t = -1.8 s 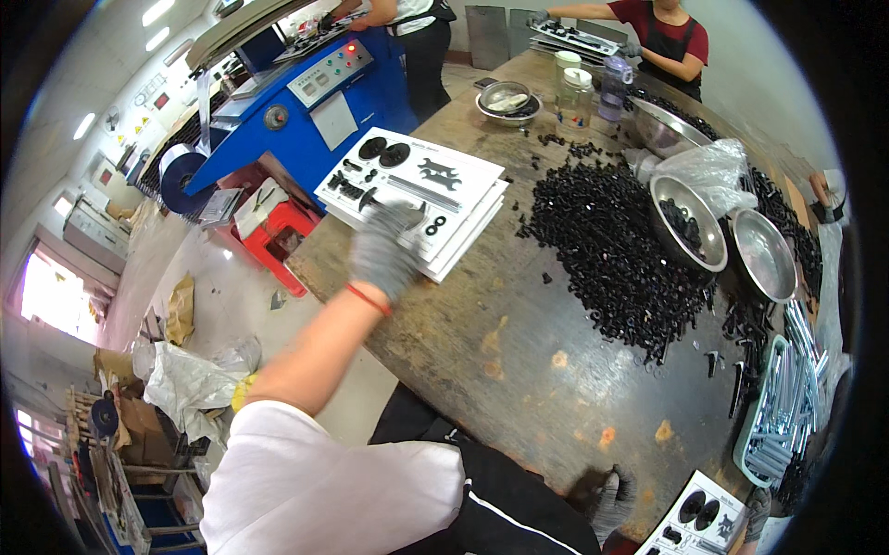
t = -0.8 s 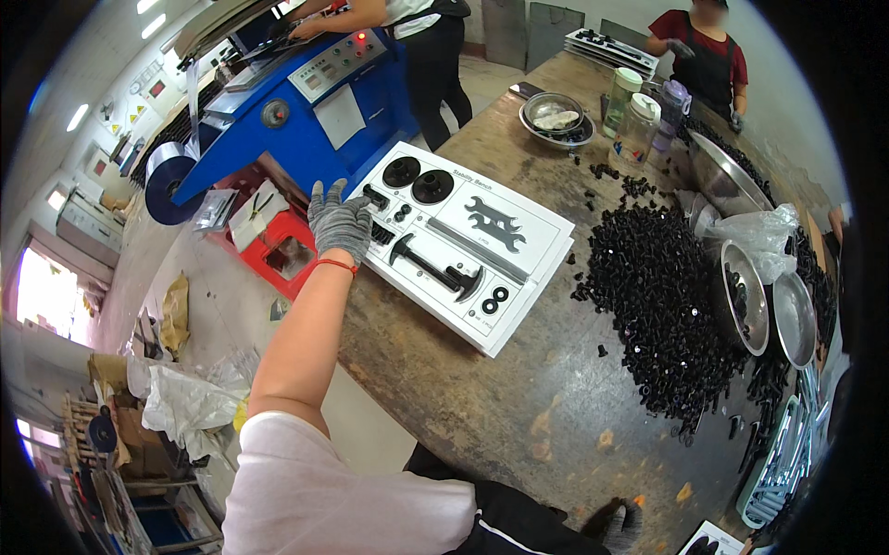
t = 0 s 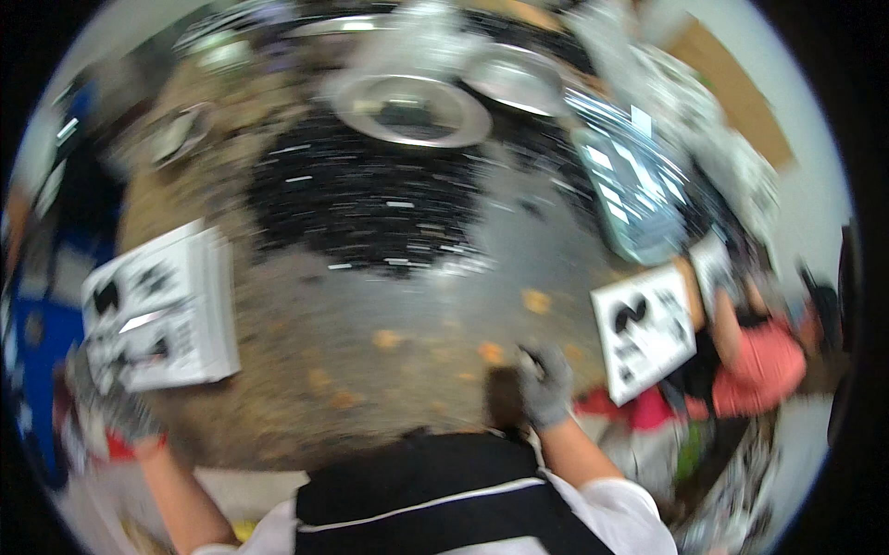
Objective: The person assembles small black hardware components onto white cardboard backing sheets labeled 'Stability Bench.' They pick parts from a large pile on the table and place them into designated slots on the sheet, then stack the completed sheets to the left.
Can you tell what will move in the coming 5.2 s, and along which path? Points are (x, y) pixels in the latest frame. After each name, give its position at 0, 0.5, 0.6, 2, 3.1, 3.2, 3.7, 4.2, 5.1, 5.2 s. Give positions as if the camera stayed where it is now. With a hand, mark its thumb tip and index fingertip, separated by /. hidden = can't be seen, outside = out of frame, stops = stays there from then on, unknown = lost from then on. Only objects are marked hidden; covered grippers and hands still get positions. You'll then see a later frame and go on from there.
white Stability Bench sheet with parts: (645, 330) (626, 333) (621, 333) (426, 365) stops
small black nut: hidden hidden hidden hidden (497, 286) (499, 296) (485, 336) (408, 384) (398, 392) (398, 392)
small black nut: hidden hidden hidden hidden hidden hidden (423, 260) (395, 378) stops
left hand: (111, 363)/(87, 346) (285, 361)/(268, 323) (320, 357)/(311, 321) (315, 380)/(307, 362) (415, 242)/(418, 232) (419, 237)/(418, 230) (417, 260)/(406, 249) (384, 382)/(378, 374) (274, 363)/(262, 351) (276, 363)/(263, 352)
right hand: (527, 358)/(528, 348) (694, 315)/(691, 315) (697, 318)/(691, 316) (539, 365)/(543, 350) (488, 289)/(497, 281) (492, 302)/(500, 293) (483, 343)/(488, 334) (407, 398)/(410, 376) (519, 161)/(525, 152) (499, 150)/(506, 142)

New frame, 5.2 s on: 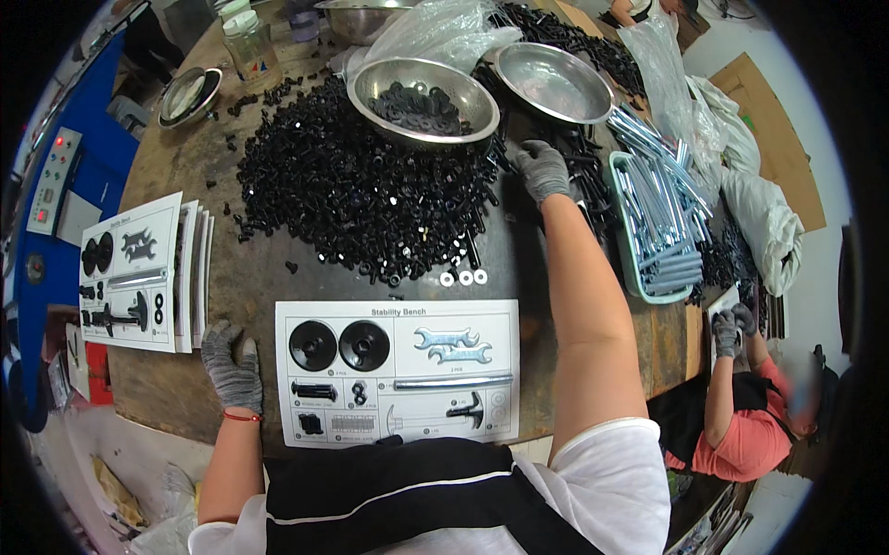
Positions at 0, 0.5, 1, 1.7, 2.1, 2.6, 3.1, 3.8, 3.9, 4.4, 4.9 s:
long black T-handle bolt: hidden (546, 200) (434, 430) (422, 422) stops
pair of black washers: hidden hidden hidden hidden hidden (444, 92) (459, 119) (498, 404) stops
left hand: (249, 344)/(238, 330) (249, 342)/(239, 329) (414, 431)/(410, 416) (307, 380)/(299, 364) (263, 357)/(259, 350) (267, 359)/(261, 355) (262, 356)/(255, 353) (247, 348)/(242, 343) (247, 348)/(241, 343) (303, 299)/(297, 278) (379, 280)/(378, 262)
right hand: (518, 155)/(527, 147) (537, 195)/(537, 197) (459, 432)/(462, 415) (522, 279)/(529, 257) (449, 110)/(443, 103) (442, 96)/(440, 86) (469, 132)/(468, 117) (501, 412)/(503, 406) (500, 412)/(503, 405) (502, 368)/(503, 353) (396, 276)/(404, 263)

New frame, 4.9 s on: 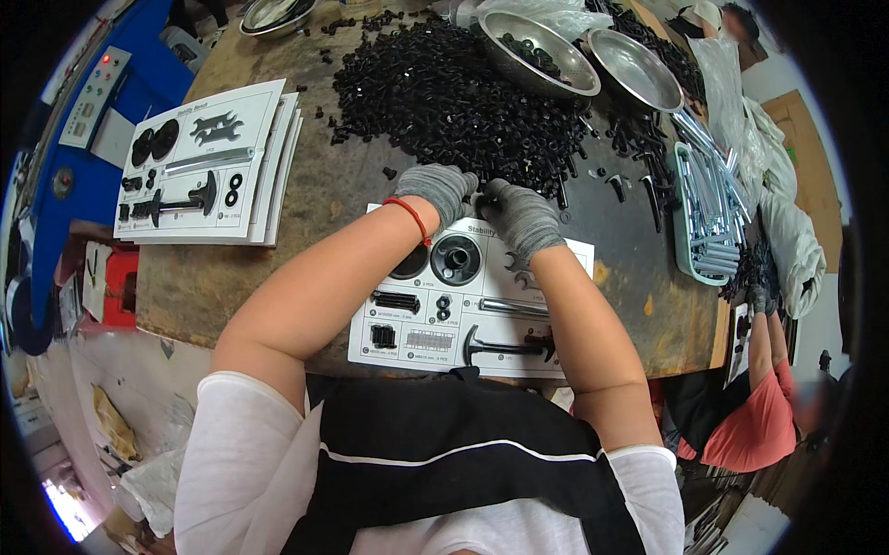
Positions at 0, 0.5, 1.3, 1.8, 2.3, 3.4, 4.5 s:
bunch of short black bolts: (482, 203) (520, 204) (477, 251) (440, 337) (433, 333) (429, 336) (420, 339)
left hand: (467, 206)/(466, 190) (399, 171)/(394, 161) (395, 199)/(378, 193) (430, 346)/(416, 328) (418, 349)/(415, 321) (422, 349)/(416, 324) (407, 187)/(397, 175)
right hand: (485, 205)/(492, 196) (517, 198)/(519, 192) (475, 255)/(474, 237) (457, 340)/(453, 328) (442, 335)/(442, 326) (441, 338)/(443, 329) (541, 198)/(538, 188)

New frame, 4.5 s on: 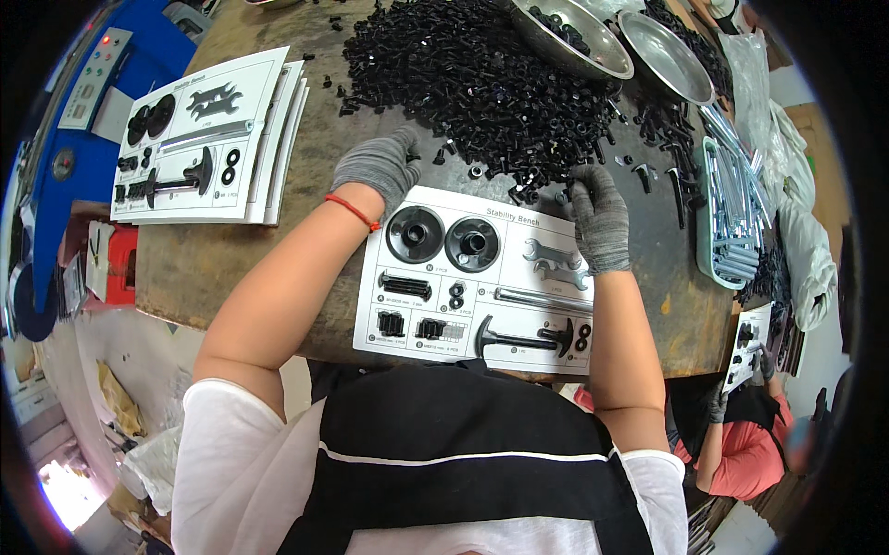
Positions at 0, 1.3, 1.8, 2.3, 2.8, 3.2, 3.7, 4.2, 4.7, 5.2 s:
white Stability Bench sheet with parts: (479, 283) (479, 283) (479, 283) (479, 283) (479, 283) (483, 274) (466, 278) (414, 339) (365, 286) (379, 291)
bunch of short black bolts: (569, 187) (503, 285) (463, 318) (461, 318) (187, 90) stops
left hand: (421, 163)/(411, 150) (429, 177)/(423, 168) (445, 334)/(454, 319) (455, 342)/(454, 314) (449, 348)/(446, 299) (382, 350)/(365, 317) (421, 406)/(415, 392) (372, 416)/(370, 417) (250, 328)/(257, 341) (275, 360)/(293, 344)
right hand: (565, 182)/(562, 172) (508, 288)/(513, 280) (485, 337)/(482, 320) (476, 334)/(480, 322) (507, 326)/(510, 306) (602, 336)/(611, 315) (565, 387)/(558, 368) (446, 456)/(434, 438) (490, 200)/(494, 179) (495, 208)/(486, 191)

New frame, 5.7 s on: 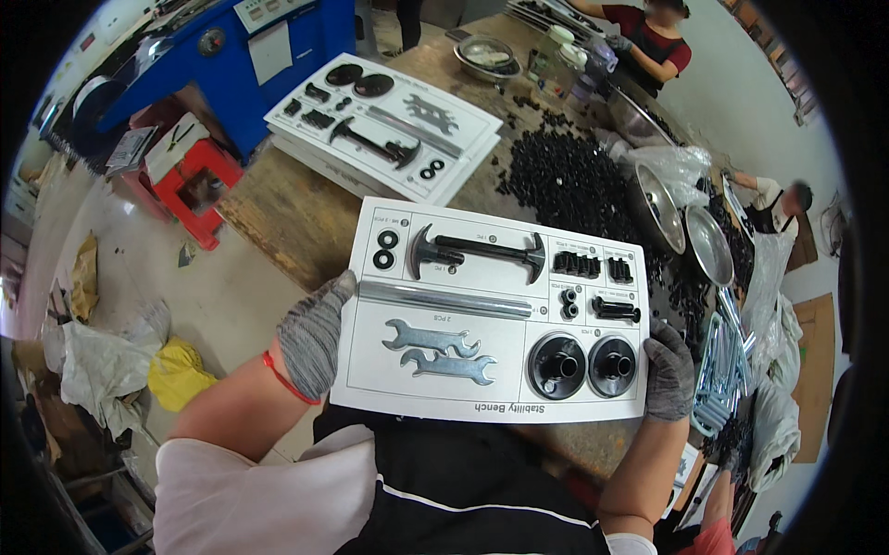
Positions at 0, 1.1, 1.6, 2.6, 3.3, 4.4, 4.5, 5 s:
white Stability Bench sheet with parts: (493, 311) (382, 137) (381, 144) (380, 141) (403, 95) (413, 72) (425, 66) (425, 66)
stack of filled hardware sheets: (383, 128) hidden hidden hidden (389, 142) (394, 120) (442, 124) (442, 124)
left hand: (353, 267)/(393, 270) (297, 92)/(300, 91) (263, 105)/(284, 123) (259, 108)/(287, 117) (296, 71)/(317, 81) (292, 60)/(300, 77) (286, 63)/(289, 77) (554, 378)/(588, 345)
right hand: (647, 342)/(643, 321) (475, 179)/(477, 188) (468, 182)/(474, 189) (471, 171)/(455, 172) (489, 118)/(479, 119) (500, 123)/(494, 124) (513, 133)/(503, 134) (649, 387)/(647, 376)

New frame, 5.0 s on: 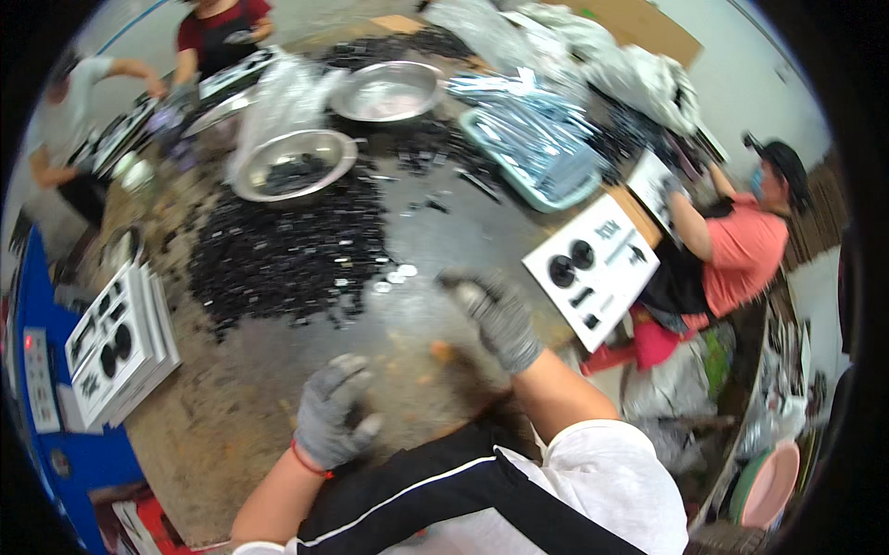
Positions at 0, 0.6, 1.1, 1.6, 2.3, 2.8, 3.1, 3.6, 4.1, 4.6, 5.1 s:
white Stability Bench sheet with parts: (593, 269) (571, 281) (493, 328) (378, 385) stops
small black nut: hidden hidden hidden hidden (364, 294) (371, 412) (367, 417) (357, 421) (357, 421) (357, 421) hidden
small black nut: hidden hidden hidden hidden (347, 306) (366, 403) (350, 413) stops
left hand: (382, 418)/(366, 370) (558, 370)/(553, 328) (437, 396)/(413, 364) (296, 444)/(281, 430) (347, 319)/(333, 314) (367, 418)/(365, 411) (337, 414)/(330, 408) (265, 441)/(259, 438) (265, 442)/(262, 442) (266, 447)/(264, 449) (264, 456)/(260, 460)
right hand: (465, 296)/(456, 282) (638, 251)/(642, 256) (597, 293)/(597, 302) (496, 344)/(507, 346) (372, 300)/(374, 288) (388, 420)/(381, 411) (378, 421)/(367, 404) (381, 330)/(382, 304) (404, 162)/(409, 149) (415, 129)/(437, 117) (406, 123)/(425, 110)

